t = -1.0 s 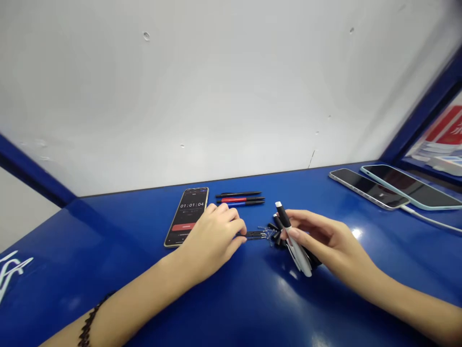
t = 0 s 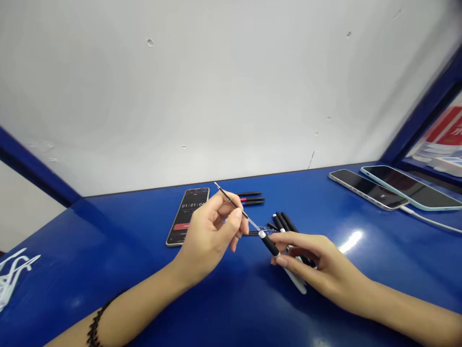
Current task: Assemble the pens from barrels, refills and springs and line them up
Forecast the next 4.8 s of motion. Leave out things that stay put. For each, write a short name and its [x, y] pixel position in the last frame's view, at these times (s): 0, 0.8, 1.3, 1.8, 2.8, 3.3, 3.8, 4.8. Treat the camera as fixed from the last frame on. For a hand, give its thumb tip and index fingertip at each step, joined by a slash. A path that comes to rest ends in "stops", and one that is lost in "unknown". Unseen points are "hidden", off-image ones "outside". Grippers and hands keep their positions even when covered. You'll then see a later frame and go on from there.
white pen barrel with black grip: [282, 262] [294, 234] [283, 254] [283, 256] [281, 260] [287, 256] [301, 225] [280, 253]
thin pen refill: [238, 206] [277, 195] [255, 225] [254, 229] hidden hidden [282, 190] [254, 227]
small metal spring: hidden hidden [243, 216] [245, 221] [252, 235] [268, 207] [280, 184] [252, 225]
left hand: [244, 210]/[244, 214] [259, 222]/[261, 226] [236, 213]/[239, 217] [237, 215]/[242, 220] [250, 227]/[249, 232] [265, 229]/[262, 233] [276, 232]/[277, 235] [246, 221]/[246, 222]
right hand: [276, 258]/[262, 242] [290, 228]/[279, 214] [277, 251]/[263, 240] [277, 254]/[262, 242] [278, 258]/[262, 246] [280, 251]/[266, 239] [296, 222]/[286, 208] [278, 254]/[264, 242]

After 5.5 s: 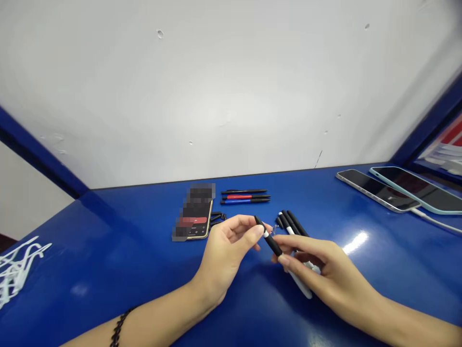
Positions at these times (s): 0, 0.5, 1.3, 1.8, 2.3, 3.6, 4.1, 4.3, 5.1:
white pen barrel with black grip: [287, 260] [260, 232] [258, 252] [254, 251] [252, 255] [265, 247] [266, 253] [267, 253] [239, 222]
black cone pen tip: [258, 222] [267, 223] [281, 240] [285, 244] [282, 253] hidden hidden hidden hidden
left hand: [264, 225]/[266, 229] [265, 227]/[269, 231] [268, 250]/[266, 243] [264, 254]/[274, 243] [265, 258]/[270, 261] [262, 254]/[269, 253] [266, 252]/[272, 268] [261, 257]/[270, 251] [200, 209]/[209, 214]
right hand: [280, 256]/[265, 245] [281, 251]/[277, 239] [279, 245]/[275, 242] [286, 248]/[277, 243] [293, 256]/[278, 253] [293, 244]/[311, 273] [297, 253]/[297, 264] [290, 247]/[309, 273] [255, 224]/[258, 239]

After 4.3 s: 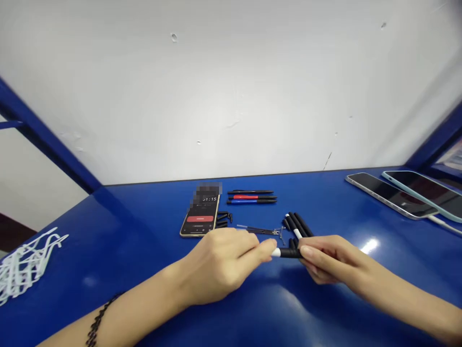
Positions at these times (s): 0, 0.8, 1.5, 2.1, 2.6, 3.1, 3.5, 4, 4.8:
white pen barrel with black grip: [274, 253] [242, 221] [290, 226] [288, 228] [259, 203] [252, 204] [252, 207] [255, 210] [250, 208]
black pen barrel: hidden hidden hidden hidden hidden hidden [314, 239] [321, 229] [301, 241]
black cone pen tip: hidden hidden [337, 236] [335, 244] [285, 208] [273, 205] [272, 207] [277, 212] [274, 207]
black pen clicker button: hidden hidden [247, 220] hidden hidden hidden hidden hidden [230, 208]
left hand: [269, 255]/[278, 250] [208, 207]/[216, 212] [241, 219]/[245, 225] [249, 215]/[247, 219] [244, 203]/[241, 202] [235, 202]/[234, 205] [233, 203]/[235, 207] [238, 208]/[239, 210] [221, 223]/[225, 230]
right hand: [298, 247]/[317, 274] [263, 224]/[265, 238] [312, 234]/[295, 231] [307, 239]/[291, 232] [284, 211]/[277, 208] [285, 200]/[280, 203] [311, 230]/[303, 224] [317, 221]/[308, 212] [294, 232]/[288, 229]

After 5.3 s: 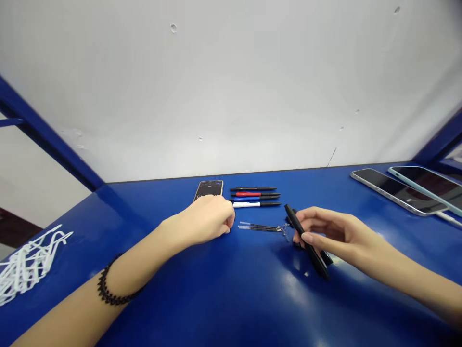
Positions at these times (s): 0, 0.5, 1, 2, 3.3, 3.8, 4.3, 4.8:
black pen barrel: [307, 242] [299, 262] [297, 254] [307, 242] [301, 248] [308, 233] [317, 226] [305, 238]
thin pen refill: hidden hidden hidden hidden hidden hidden [263, 226] [267, 195]
small black pen insert: hidden [262, 210] [272, 217] hidden hidden hidden hidden hidden
left hand: [224, 226]/[228, 234] [261, 219]/[258, 218] [274, 215]/[273, 218] [234, 212]/[235, 217] [277, 211]/[279, 215] [279, 215]/[289, 193] [256, 227]/[253, 232] [261, 207]/[257, 213]
right hand: [298, 234]/[292, 228] [291, 255]/[286, 251] [291, 249]/[282, 243] [300, 235]/[288, 229] [295, 244]/[278, 233] [304, 228]/[290, 218] [314, 219]/[302, 207] [302, 235]/[288, 226]

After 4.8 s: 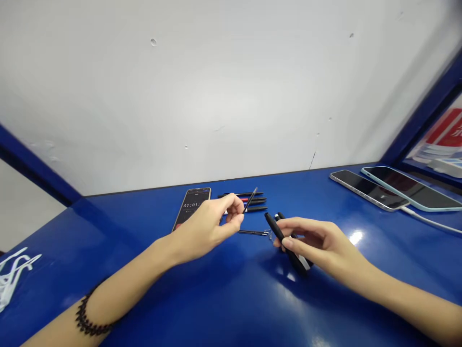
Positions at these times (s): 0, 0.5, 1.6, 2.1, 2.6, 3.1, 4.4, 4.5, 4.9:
black pen barrel: [285, 244] [283, 250] [223, 249] [226, 248] [222, 248] [225, 258] [230, 262] stops
thin pen refill: [248, 203] [251, 207] [246, 236] [248, 236] [246, 234] [253, 244] [256, 251] stops
small metal spring: hidden hidden hidden [266, 229] [261, 228] [257, 240] [258, 250] stops
left hand: [242, 216]/[239, 221] [262, 222]/[260, 214] [241, 243]/[249, 253] [243, 243]/[250, 254] [240, 243]/[243, 247] [243, 251]/[245, 252] [246, 259]/[257, 254] [246, 259]/[257, 256] [249, 260]/[252, 260]
right hand: [281, 241]/[270, 232] [279, 248]/[267, 239] [273, 229]/[271, 233] [272, 225]/[274, 232] [270, 226]/[261, 230] [271, 240]/[259, 240] [279, 248]/[277, 251] [273, 247]/[272, 248] [266, 256]/[265, 256]

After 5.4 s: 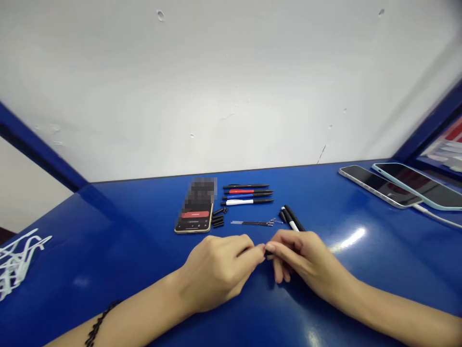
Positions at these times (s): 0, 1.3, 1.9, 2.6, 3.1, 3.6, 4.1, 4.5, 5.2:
black pen barrel: [264, 252] [266, 246] [272, 212] [266, 212] [267, 214] [266, 211] [251, 204] [248, 200] [255, 202]
black pen clicker button: hidden hidden [221, 209] [233, 213] [234, 215] [228, 208] hidden hidden hidden
left hand: [256, 258]/[258, 263] [245, 253]/[266, 243] [219, 208]/[220, 213] [232, 211]/[233, 213] [237, 208]/[233, 212] [227, 198]/[237, 196] [232, 207]/[235, 204] [231, 201]/[235, 204] [232, 202]/[235, 205]
right hand: [265, 244]/[270, 265] [281, 231]/[310, 257] [292, 214]/[283, 215] [291, 214]/[283, 218] [291, 216]/[280, 220] [291, 216]/[279, 211] [273, 203]/[266, 202] [266, 201]/[261, 200] [279, 199]/[273, 199]

